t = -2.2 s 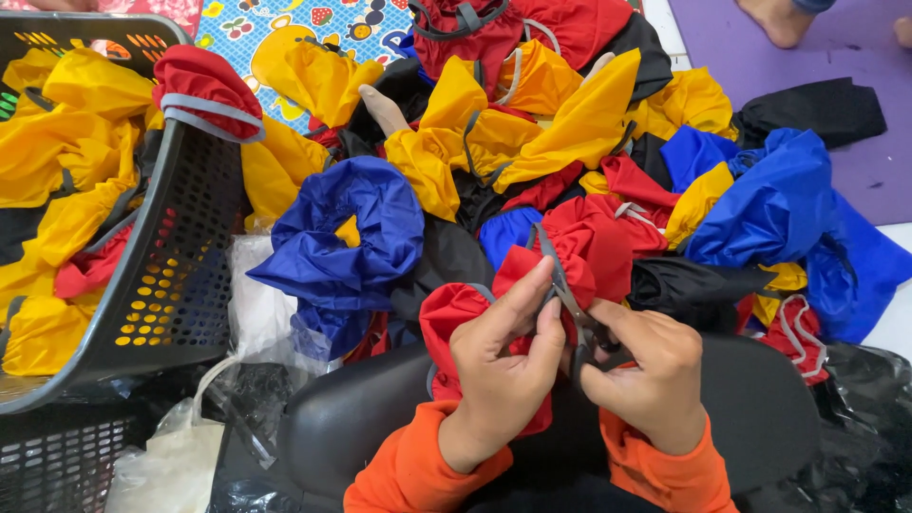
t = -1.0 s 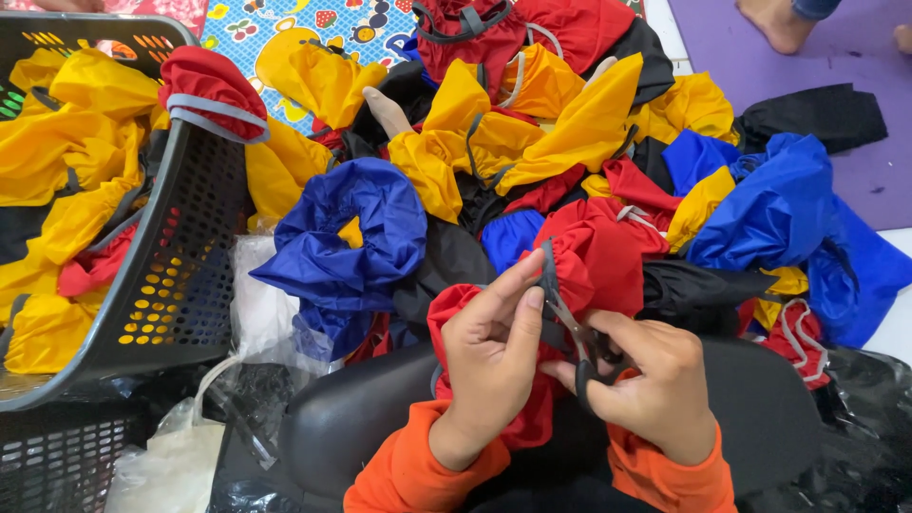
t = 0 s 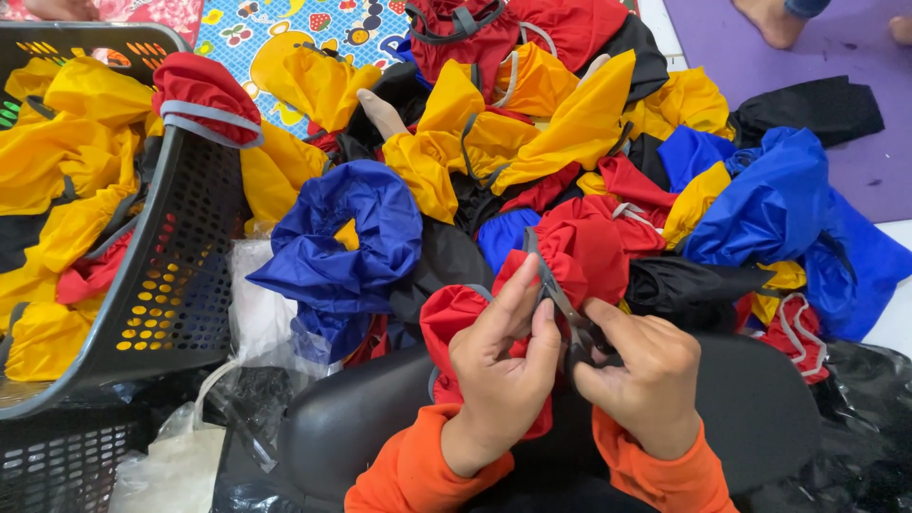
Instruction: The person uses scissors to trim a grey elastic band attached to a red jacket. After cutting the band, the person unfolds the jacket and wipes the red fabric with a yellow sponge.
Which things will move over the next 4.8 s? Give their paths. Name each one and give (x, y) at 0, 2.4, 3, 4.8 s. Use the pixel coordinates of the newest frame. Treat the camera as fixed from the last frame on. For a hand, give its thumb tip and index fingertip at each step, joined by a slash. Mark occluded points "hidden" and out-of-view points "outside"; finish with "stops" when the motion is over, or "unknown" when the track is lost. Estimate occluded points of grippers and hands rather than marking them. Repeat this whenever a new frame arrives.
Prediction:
red fabric cover (jacket) with grey elastic band: (530, 306) (525, 392) outside (638, 490)
left hand: (549, 317)/(536, 264) (530, 408)/(553, 382) outside (328, 379)/(361, 355)

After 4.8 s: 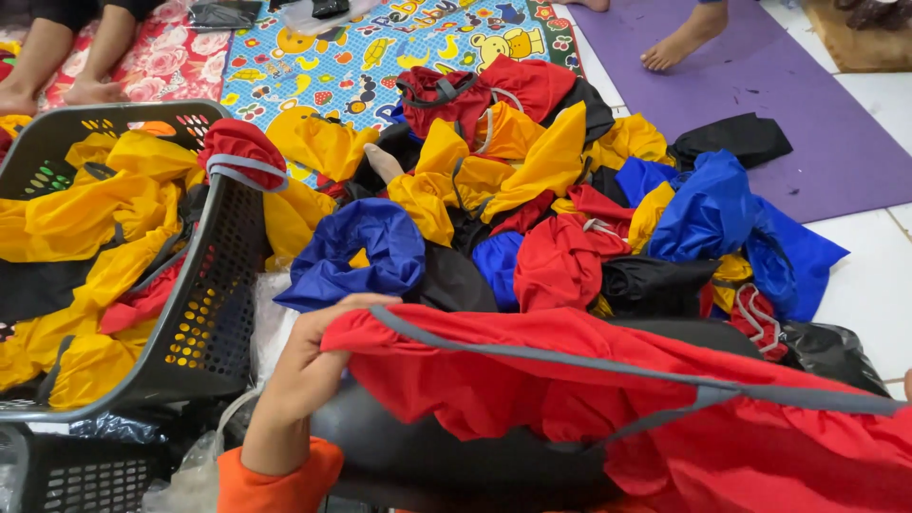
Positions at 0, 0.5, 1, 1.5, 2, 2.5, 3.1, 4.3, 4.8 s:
red fabric cover (jacket) with grey elastic band: (613, 392) (575, 341) (621, 285) (522, 329) (455, 386) (466, 386) (496, 373) (484, 410) (493, 420)
left hand: (360, 335)/(386, 315) (259, 368)/(297, 343) (283, 296)/(290, 286) (304, 371)/(223, 340) (254, 433)/(271, 417) (242, 441)/(266, 437) (287, 412)/(289, 415) (429, 363)/(428, 343) (572, 363)/(539, 368)

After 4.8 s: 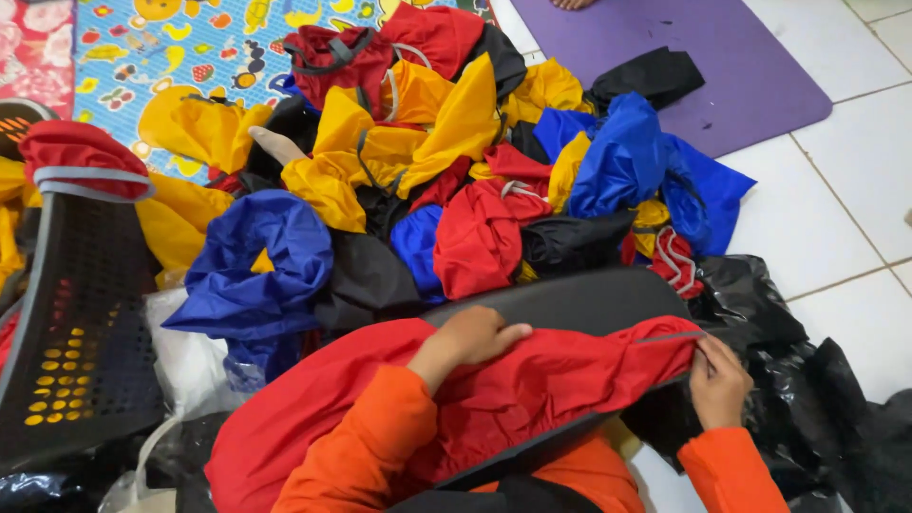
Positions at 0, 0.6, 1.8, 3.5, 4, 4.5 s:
red fabric cover (jacket) with grey elastic band: (456, 399) (477, 378) (478, 371) (495, 345) (480, 354) (493, 378)
left hand: (523, 332)/(494, 341) (490, 271)/(486, 315) (466, 280)/(455, 279) unknown
right hand: (704, 356)/(704, 343) (701, 313)/(696, 299) (699, 310)/(680, 308) (630, 444)/(631, 438) (638, 478)/(634, 454) (651, 389)/(643, 363)

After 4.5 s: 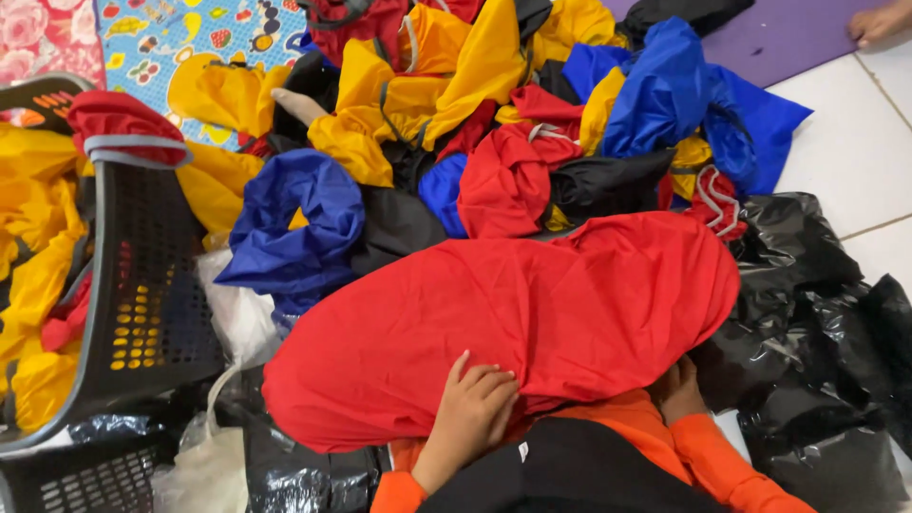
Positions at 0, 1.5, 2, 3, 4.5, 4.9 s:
yellow sponge: hidden (532, 336) (757, 251) (594, 333) (500, 320) (469, 278)
left hand: (514, 397)/(519, 377) (468, 266)/(454, 239) (518, 355)/(488, 294) (548, 394)/(545, 374) (525, 378)/(463, 340) (512, 375)/(442, 351)
right hand: (664, 336)/(656, 311) (527, 363)/(512, 338) (718, 265)/(724, 254) (599, 349)/(593, 340) (509, 335)/(504, 328) (469, 305)/(468, 300)

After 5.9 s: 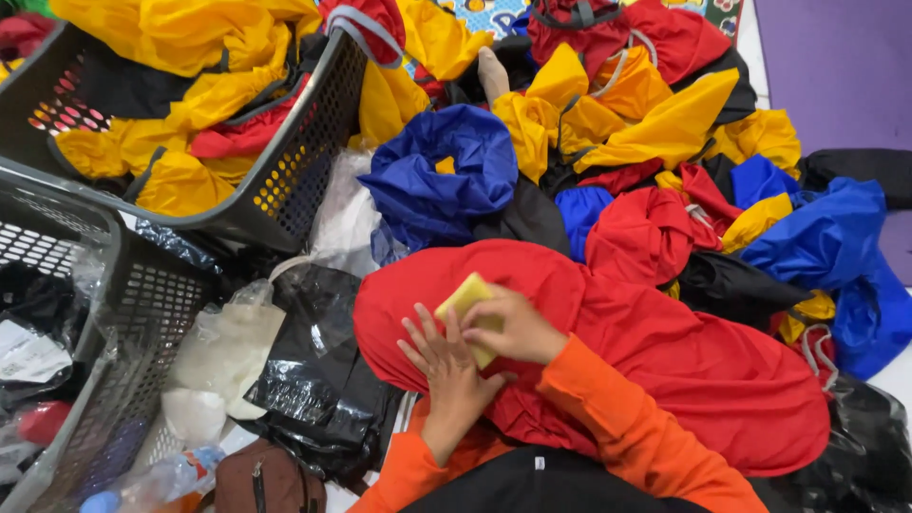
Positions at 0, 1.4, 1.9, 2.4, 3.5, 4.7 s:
red fabric cover (jacket) with grey elastic band: (584, 353) (573, 357) (573, 357) (573, 357) (568, 353) (563, 365)
yellow sponge: (472, 316) (537, 314) (643, 331) (622, 369) (698, 409) (781, 368)
left hand: (510, 372)/(447, 311) (642, 491)/(688, 480) (447, 503)/(439, 494) unknown
right hand: (479, 328)/(470, 317) (521, 331)/(526, 329) (617, 339)/(620, 335) (612, 381)/(613, 375) (677, 420)/(682, 413) (749, 371)/(776, 342)

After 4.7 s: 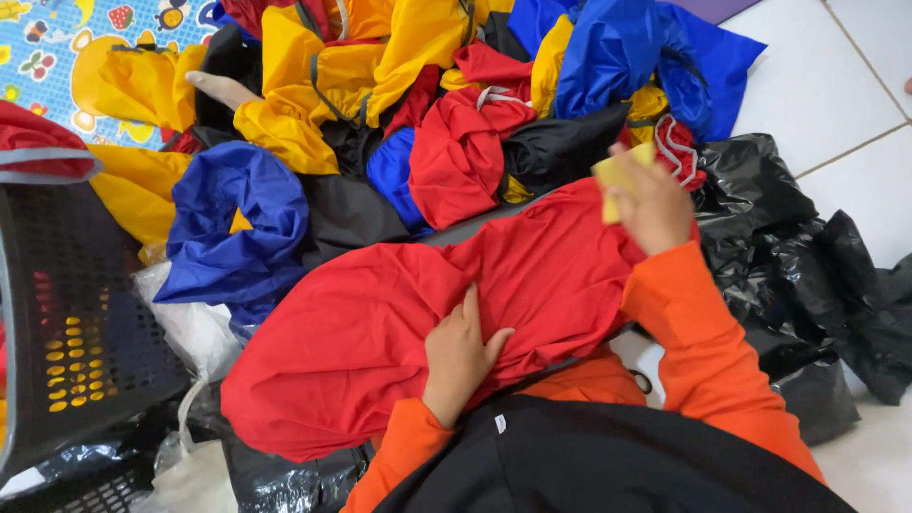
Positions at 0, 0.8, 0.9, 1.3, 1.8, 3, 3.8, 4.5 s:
red fabric cover (jacket) with grey elastic band: (456, 313) (454, 304) (463, 306) (466, 299) (461, 316) (450, 308) (438, 302) (424, 317)
yellow sponge: (624, 181) (581, 271) (577, 303) (629, 256) (594, 267) (506, 234) (424, 339) (378, 314)
left hand: (512, 332)/(472, 287) (474, 302)/(449, 269) (458, 295)/(435, 268) (546, 330)/(529, 293) (559, 347)/(548, 326) (499, 361)/(492, 364) (496, 359)/(494, 366) (402, 364)/(395, 370)
right hand: (604, 201)/(607, 162) (576, 276)/(581, 235) (576, 308)/(568, 276) (621, 266)/(629, 226) (591, 274)/(593, 237) (509, 249)/(494, 226) (430, 339)/(409, 322) (379, 320)/(354, 306)

